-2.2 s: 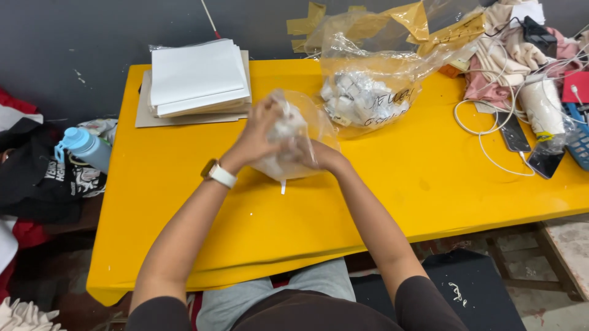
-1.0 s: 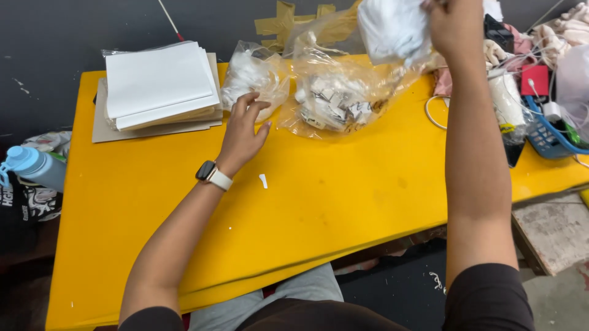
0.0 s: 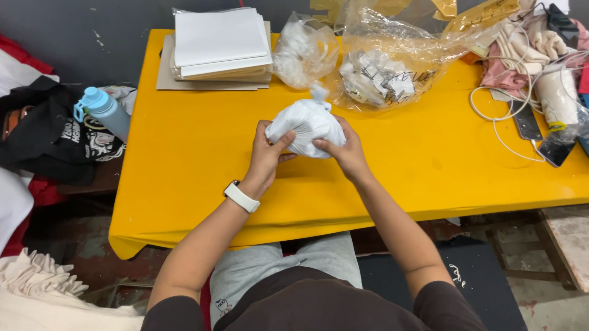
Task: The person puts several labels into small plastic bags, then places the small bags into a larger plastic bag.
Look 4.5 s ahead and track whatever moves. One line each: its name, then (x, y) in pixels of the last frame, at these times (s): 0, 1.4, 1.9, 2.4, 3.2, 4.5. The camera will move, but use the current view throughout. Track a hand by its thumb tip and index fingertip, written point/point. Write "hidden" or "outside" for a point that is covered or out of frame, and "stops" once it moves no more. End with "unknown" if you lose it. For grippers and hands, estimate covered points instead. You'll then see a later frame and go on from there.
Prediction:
white plastic bag of labels: (306, 127) (279, 140) (276, 119) (283, 120) (292, 117) (296, 116)
left hand: (293, 131)/(279, 129) (249, 143)/(241, 139) (268, 107)/(271, 102) (274, 143)/(265, 136) (272, 126)/(275, 115) (294, 154)/(282, 143)
right hand: (314, 143)/(327, 114) (327, 116)/(330, 110) (281, 156)/(283, 142) (301, 139)/(297, 137) (312, 146)/(316, 105) (321, 139)/(335, 124)

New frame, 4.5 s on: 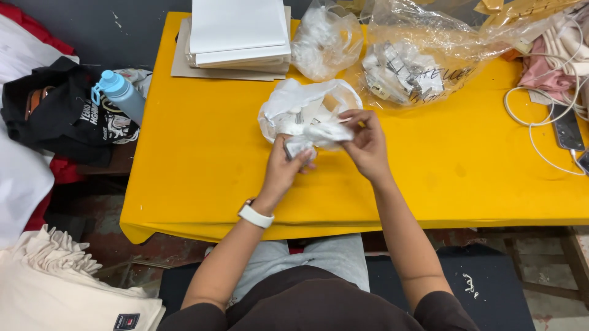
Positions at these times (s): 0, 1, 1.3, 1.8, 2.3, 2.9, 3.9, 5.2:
thin translucent white plastic bag: (318, 140) (312, 165) (321, 166) (307, 197) (323, 176) (308, 202) (323, 179) (331, 164)
left hand: (309, 152)/(297, 140) (283, 161)/(283, 168) (311, 171)/(294, 176) (313, 177)/(294, 182) (303, 162)/(281, 166) (311, 157)/(288, 147) (268, 211)/(291, 202) (317, 154)/(321, 149)
right hand: (339, 138)/(355, 124) (351, 162)/(356, 148) (354, 156)/(345, 154) (320, 180)/(320, 173) (371, 130)/(371, 118) (304, 188)/(304, 181) (348, 170)/(338, 155) (344, 150)/(348, 141)

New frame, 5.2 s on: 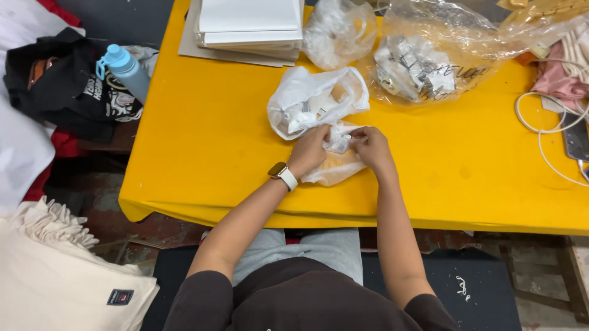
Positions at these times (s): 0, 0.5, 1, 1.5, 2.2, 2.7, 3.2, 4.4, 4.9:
thin translucent white plastic bag: (334, 158) (321, 161) (311, 155) (300, 156) stops
stack of black and white labels: hidden (333, 145) (345, 134) (313, 155) (306, 166) (294, 162) (286, 157) (307, 166) (304, 164)
left hand: (321, 147)/(326, 142) (317, 151)/(310, 143) (300, 143)/(297, 135) (322, 162)/(309, 147) (311, 178)/(303, 170) (295, 171)/(284, 161) (286, 164)/(277, 160) (310, 172)/(298, 167) (307, 170)/(294, 166)
right hand: (349, 145)/(353, 136) (328, 151)/(332, 139) (347, 140)/(349, 132) (314, 183)/(338, 159) (303, 184)/(310, 176) (307, 158)/(304, 145) (312, 145)/(309, 140) (328, 150)/(324, 143) (341, 147)/(337, 138)

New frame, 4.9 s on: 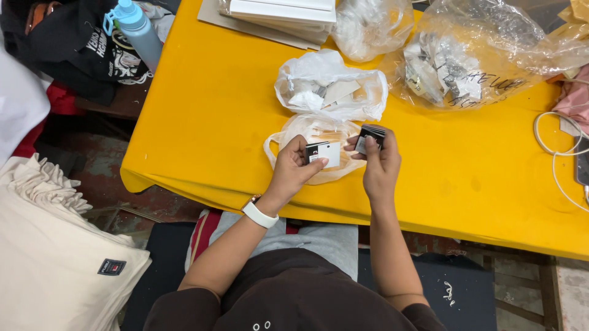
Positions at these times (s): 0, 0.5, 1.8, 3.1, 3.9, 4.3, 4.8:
thin translucent white plastic bag: (318, 145) (318, 145) (318, 145) (318, 145) (322, 152) (326, 152) (356, 137)
stack of black and white labels: (323, 154) (333, 151) (326, 152) (322, 152) (339, 140) (333, 152) hidden
left hand: (325, 160)/(312, 154) (334, 163)/(320, 163) (325, 160)/(313, 152) (319, 157)/(308, 152) (308, 149)/(288, 126) (305, 151)/(303, 128) (403, 183)/(424, 164)
right hand: (366, 140)/(362, 130) (339, 149)/(336, 132) (332, 150)/(335, 134) (361, 138)/(360, 126) (331, 147)/(334, 129) (358, 151)/(361, 149) (338, 200)/(386, 123)

